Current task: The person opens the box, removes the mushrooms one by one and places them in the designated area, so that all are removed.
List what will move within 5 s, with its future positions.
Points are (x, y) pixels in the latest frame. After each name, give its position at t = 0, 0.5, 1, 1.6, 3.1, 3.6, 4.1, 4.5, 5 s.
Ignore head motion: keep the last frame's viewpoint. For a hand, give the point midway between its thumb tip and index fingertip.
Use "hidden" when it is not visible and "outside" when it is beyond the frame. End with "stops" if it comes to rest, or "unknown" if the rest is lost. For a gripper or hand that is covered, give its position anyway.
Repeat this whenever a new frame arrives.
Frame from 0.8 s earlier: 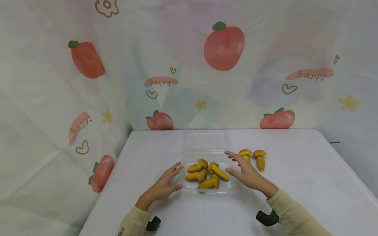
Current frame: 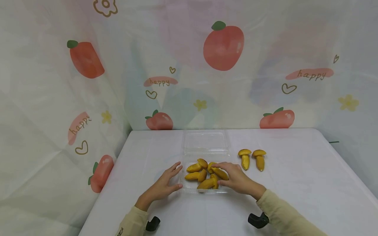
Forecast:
yellow mushroom: (209, 183) (209, 183) (208, 181) (221, 167) (237, 155) (242, 156) (250, 157) (258, 156) (266, 156)
right hand: (222, 174) (220, 178) (220, 175) (223, 163) (242, 151) (246, 154) (254, 154) (262, 153) (271, 152)

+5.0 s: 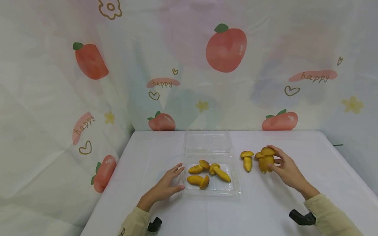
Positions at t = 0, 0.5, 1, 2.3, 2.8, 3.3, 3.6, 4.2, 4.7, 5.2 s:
yellow mushroom: (269, 158) (276, 159) (279, 160) stops
right hand: (273, 154) (280, 154) (283, 156) (284, 157) (288, 153) (283, 151) (274, 150) (260, 152) (247, 156) (237, 158)

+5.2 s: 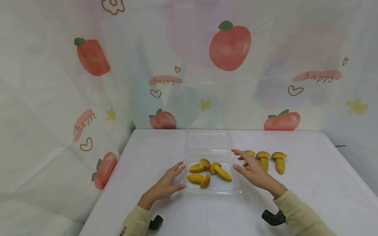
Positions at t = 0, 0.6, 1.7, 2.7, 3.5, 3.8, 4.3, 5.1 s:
yellow mushroom: (220, 171) (220, 171) (218, 169) (225, 161) (238, 160) (244, 159) (255, 158) (273, 153)
right hand: (239, 158) (227, 161) (221, 169) (229, 157) (243, 156) (248, 155) (260, 154) (278, 150)

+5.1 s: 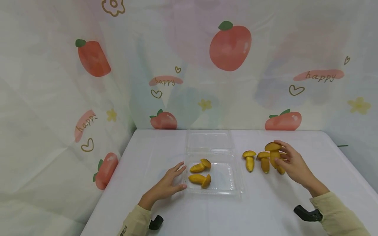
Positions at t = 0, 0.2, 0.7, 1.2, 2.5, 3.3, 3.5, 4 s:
yellow mushroom: (274, 153) (279, 155) (290, 157) (299, 161) (297, 163) stops
right hand: (279, 150) (285, 150) (296, 152) (305, 156) (307, 159) (308, 154) (302, 151) (284, 152)

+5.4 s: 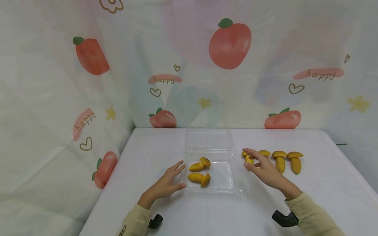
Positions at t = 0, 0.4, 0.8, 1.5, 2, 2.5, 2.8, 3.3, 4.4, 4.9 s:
yellow mushroom: (200, 178) (200, 178) (200, 178) (200, 178) (199, 178) (201, 172) (209, 168) (218, 167) (226, 158) (234, 158)
right hand: (249, 156) (238, 161) (230, 164) (215, 172) (211, 178) (210, 171) (214, 165) (222, 159) (229, 150) (238, 153)

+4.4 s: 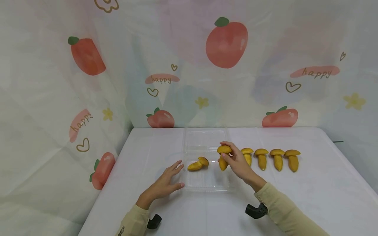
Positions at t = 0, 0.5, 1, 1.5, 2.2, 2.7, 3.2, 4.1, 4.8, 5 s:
yellow mushroom: (224, 157) (232, 157) (239, 154) (249, 154) (263, 155) (276, 156) (291, 155) (308, 156) (312, 162) (312, 163)
right hand: (227, 149) (235, 152) (244, 150) (253, 149) (268, 150) (282, 151) (296, 148) (313, 151) (319, 156) (319, 157)

